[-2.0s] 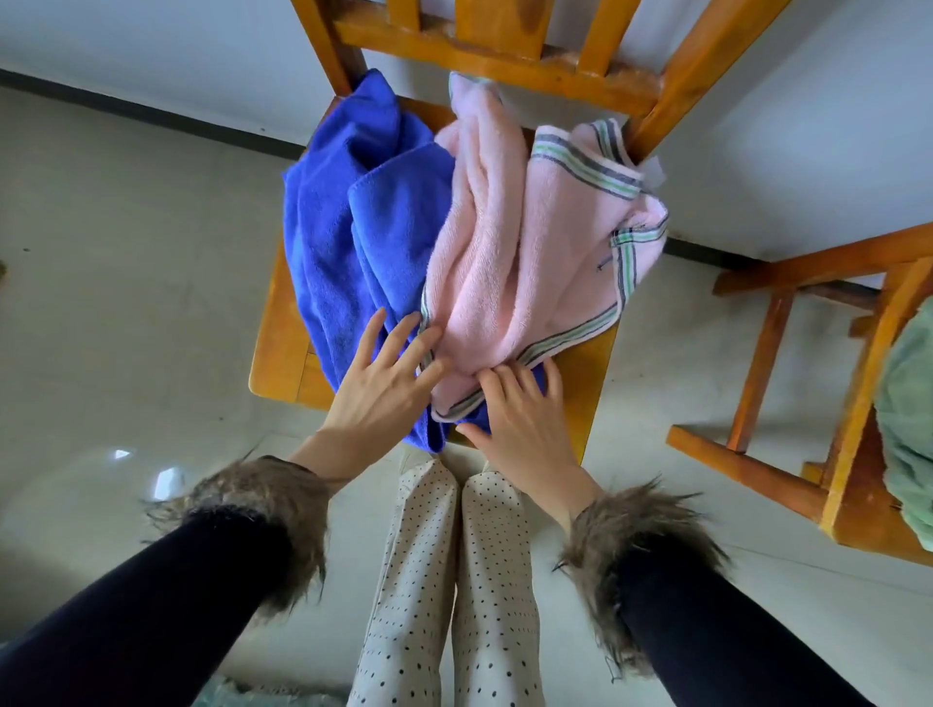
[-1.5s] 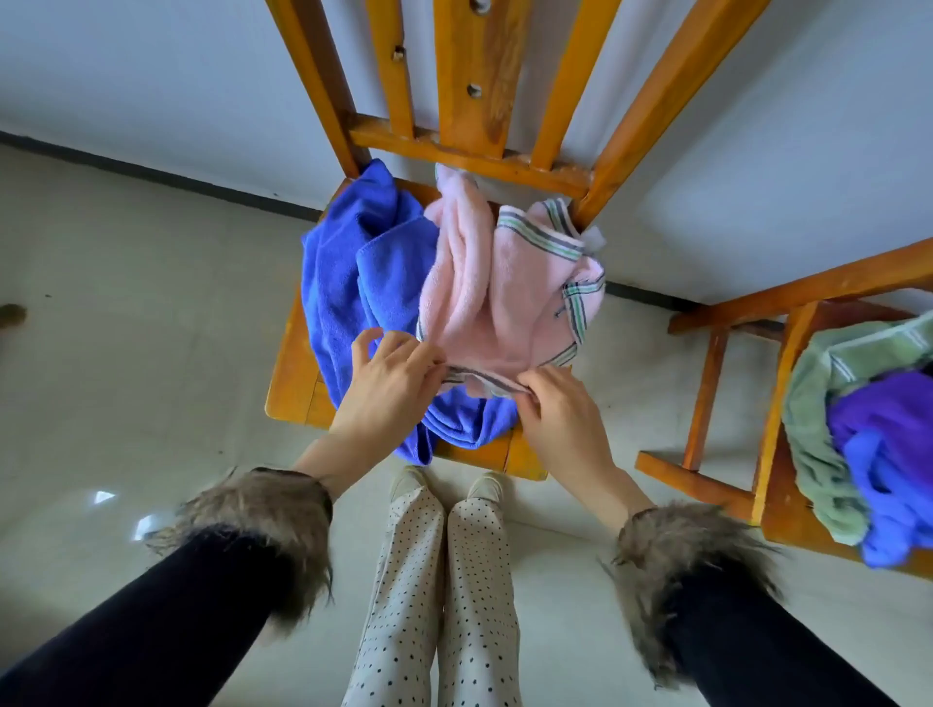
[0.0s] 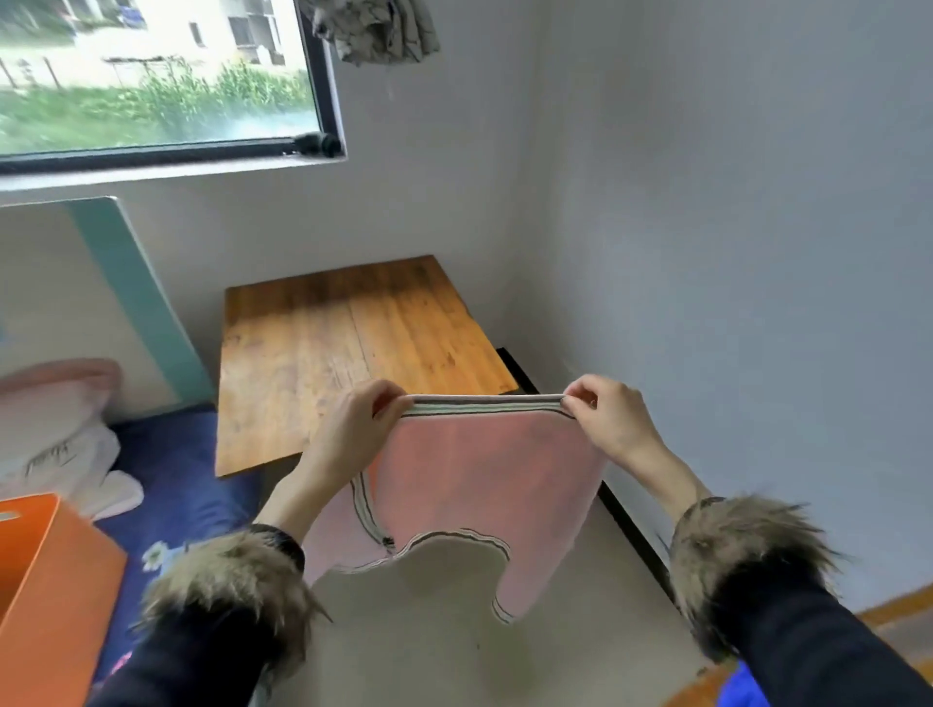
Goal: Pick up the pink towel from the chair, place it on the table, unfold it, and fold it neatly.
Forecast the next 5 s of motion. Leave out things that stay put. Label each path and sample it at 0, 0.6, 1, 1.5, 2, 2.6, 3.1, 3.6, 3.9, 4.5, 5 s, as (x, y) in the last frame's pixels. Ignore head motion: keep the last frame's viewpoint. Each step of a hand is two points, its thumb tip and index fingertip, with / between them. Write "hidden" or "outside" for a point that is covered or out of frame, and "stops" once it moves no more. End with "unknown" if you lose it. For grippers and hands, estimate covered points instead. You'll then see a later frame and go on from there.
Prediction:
pink towel with striped edges: (466, 474) (381, 345) (359, 330) (342, 330) (350, 351) (345, 346) (336, 344) (322, 346) (328, 345) (333, 347) (337, 346)
left hand: (407, 398)/(406, 401) (304, 318)/(306, 324) (298, 294)/(299, 301) (292, 304)/(297, 301) (322, 384)/(299, 361) (239, 329)/(237, 345) (268, 363)/(260, 356) (250, 354)/(243, 341) (264, 350)/(255, 338) (333, 341)/(334, 335) (382, 342)/(374, 330)
right hand: (565, 396)/(562, 404) (442, 296)/(437, 304) (404, 274)/(406, 281) (375, 282)/(374, 279) (345, 367)/(347, 341) (353, 364)/(353, 339) (288, 348)/(290, 338) (278, 341)/(286, 325) (290, 336)/(297, 322) (369, 310)/(378, 310) (424, 320)/(426, 308)

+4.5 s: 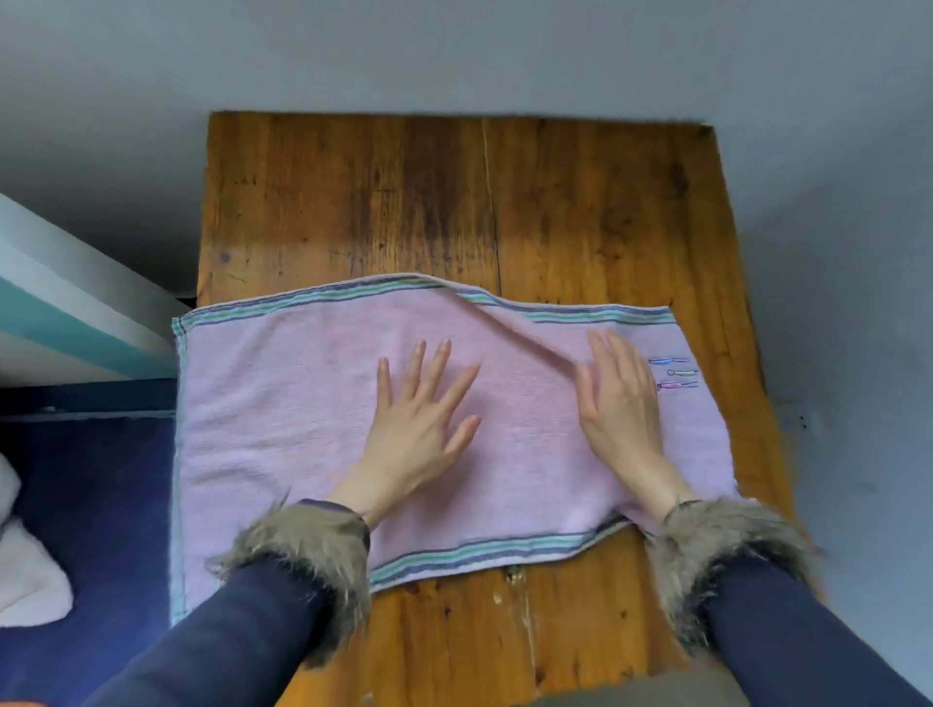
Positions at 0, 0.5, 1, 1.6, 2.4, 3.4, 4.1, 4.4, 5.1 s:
pink towel with striped edges: (466, 430) (474, 417) (510, 413) (503, 405) (497, 408) (447, 422) (580, 420) (568, 442) (554, 437)
left hand: (471, 417)/(468, 372) (575, 429)/(558, 368) (629, 425)/(610, 370) (677, 359)/(648, 322) (631, 307)/(637, 310) (508, 481)/(444, 421) (554, 461)/(574, 397) (565, 523)/(552, 466) (513, 486)/(511, 381)
right hand: (582, 363)/(589, 336) (672, 364)/(682, 323) (745, 384)/(758, 365) (683, 418)/(665, 414) (728, 431)/(738, 440) (561, 432)/(562, 357) (664, 576)/(689, 505) (682, 413)/(674, 405) (640, 426)/(644, 371)

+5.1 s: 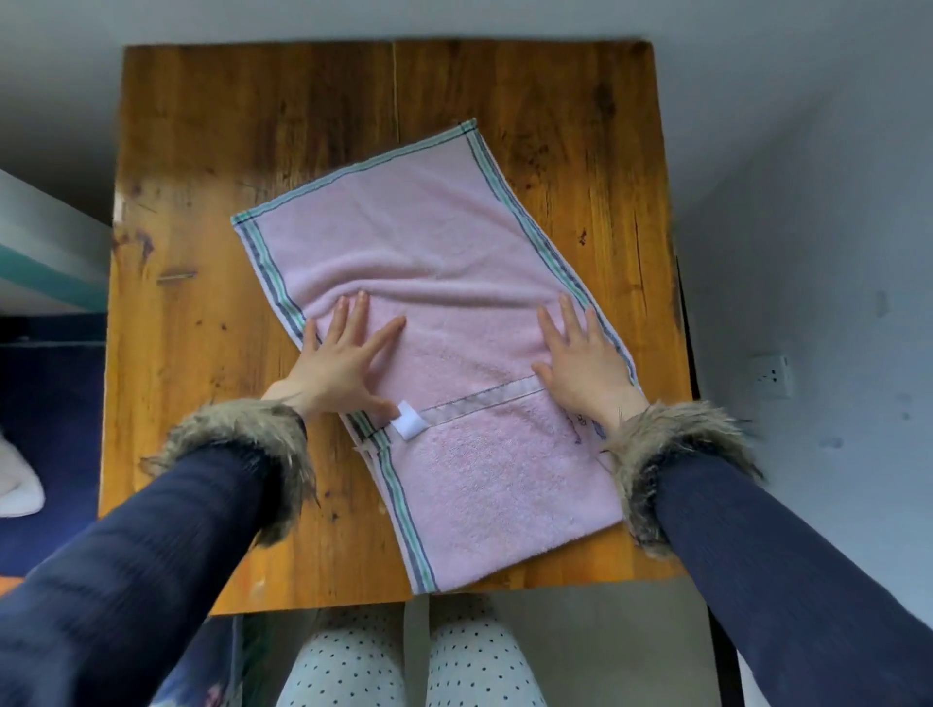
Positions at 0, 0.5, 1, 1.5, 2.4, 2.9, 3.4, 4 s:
pink towel with striped edges: (445, 364) (477, 389) (479, 393) (469, 361) (461, 318) (449, 300) (418, 214) (363, 95)
left hand: (399, 408)/(401, 309) (416, 442)/(411, 424) (401, 444)/(394, 453) (318, 294)/(324, 313) (317, 201)/(313, 205) (290, 177)/(293, 180) (123, 53)/(131, 62) outside
right hand: (534, 357)/(544, 304) (601, 410)/(605, 388) (598, 418)/(610, 423) (626, 211)/(621, 227) (519, 155)/(520, 163) (535, 131)/(536, 140) outside outside

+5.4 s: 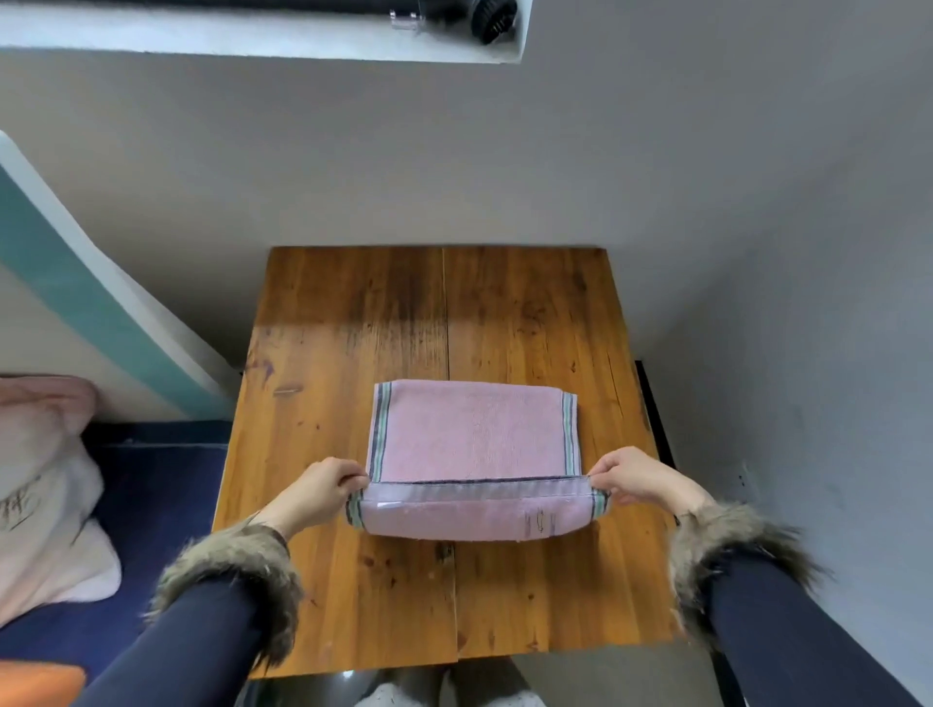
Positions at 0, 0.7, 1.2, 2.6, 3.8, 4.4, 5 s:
pink towel with striped edges: (475, 459) (477, 432) (473, 433) (474, 436) (473, 433) (492, 430) (539, 429)
left hand: (363, 474)/(363, 493) (386, 366)/(388, 372) (381, 364)/(378, 359) (393, 391)/(392, 350) (382, 421)/(377, 421) (455, 395)/(453, 380) (554, 394)/(547, 382)
right hand: (589, 482)/(586, 486) (573, 383)/(568, 383) (566, 378)/(575, 368) (511, 444)/(524, 413) (409, 438)/(414, 407) (496, 430)/(498, 399) (587, 462)/(574, 450)

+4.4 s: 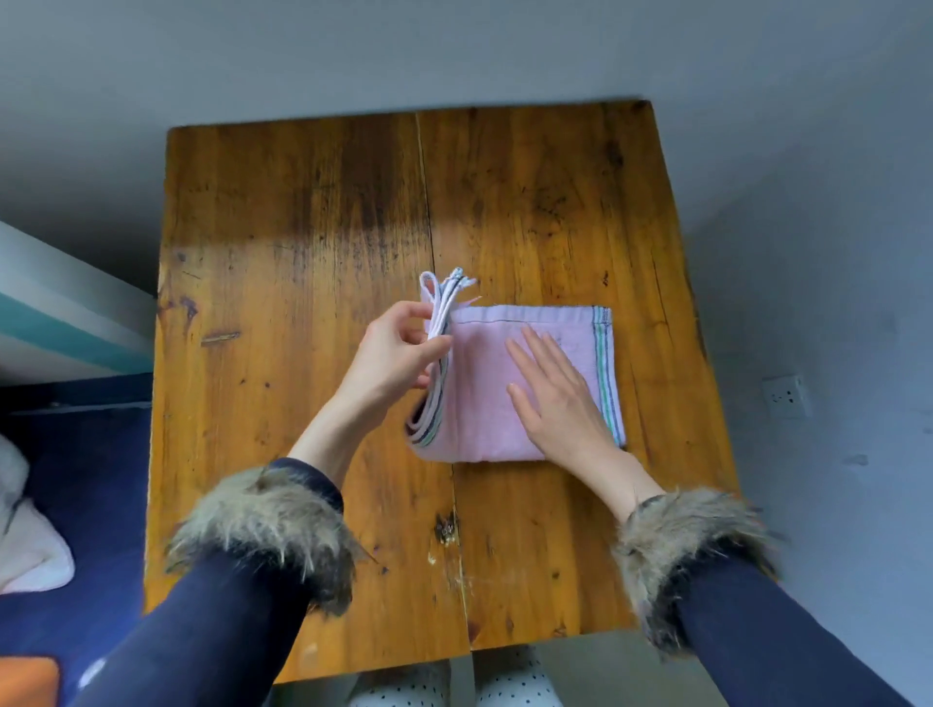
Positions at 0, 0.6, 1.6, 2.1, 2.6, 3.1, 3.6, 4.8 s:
pink towel with striped edges: (503, 382) (582, 376) (571, 374) (579, 375) (570, 377) (565, 381) (563, 379) (492, 452)
left hand: (446, 337)/(442, 315) (592, 326)/(581, 309) (612, 362)/(600, 330) (578, 393)/(603, 363) (591, 399)/(596, 363) (554, 355)/(541, 309) (556, 374)/(549, 329) (437, 458)/(421, 437)
right hand: (509, 381)/(508, 334) (631, 412)/(612, 394) (623, 310)/(610, 301) (629, 379)/(615, 380) (634, 406)/(633, 409) (585, 357)/(590, 318) (599, 374)/(603, 333) (536, 405)/(529, 396)

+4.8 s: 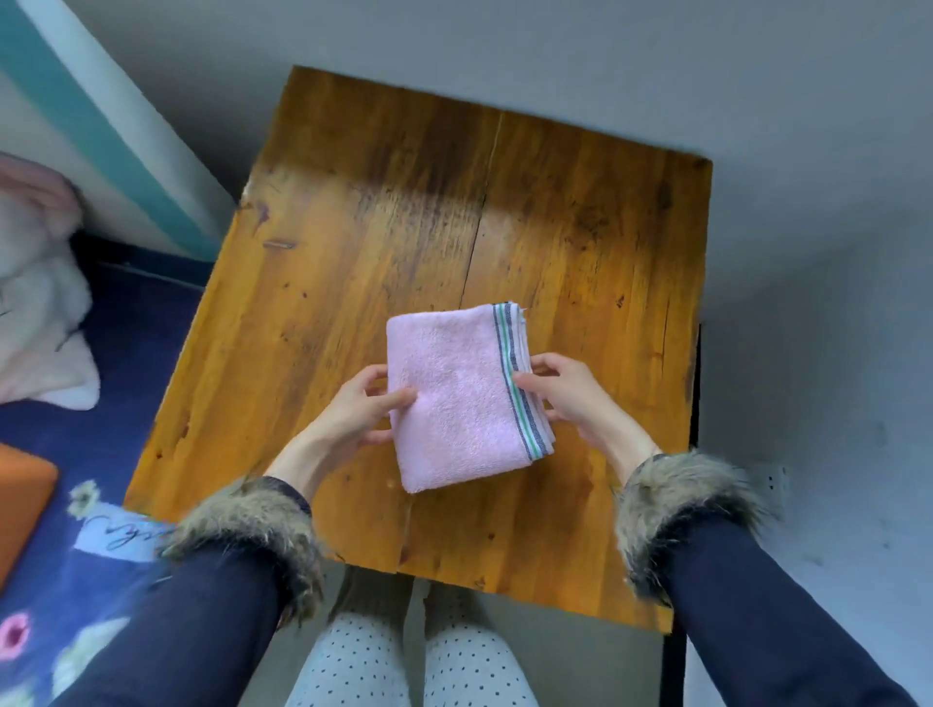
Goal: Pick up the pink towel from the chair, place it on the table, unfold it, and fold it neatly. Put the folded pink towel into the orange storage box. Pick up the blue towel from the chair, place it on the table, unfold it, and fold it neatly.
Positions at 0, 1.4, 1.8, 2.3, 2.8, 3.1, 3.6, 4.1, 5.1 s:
pink towel with striped edges: (464, 394) outside outside outside outside outside outside hidden hidden
left hand: (417, 387)/(410, 370) outside outside outside outside outside outside outside outside
right hand: (514, 371)/(511, 364) outside outside outside outside outside outside outside outside

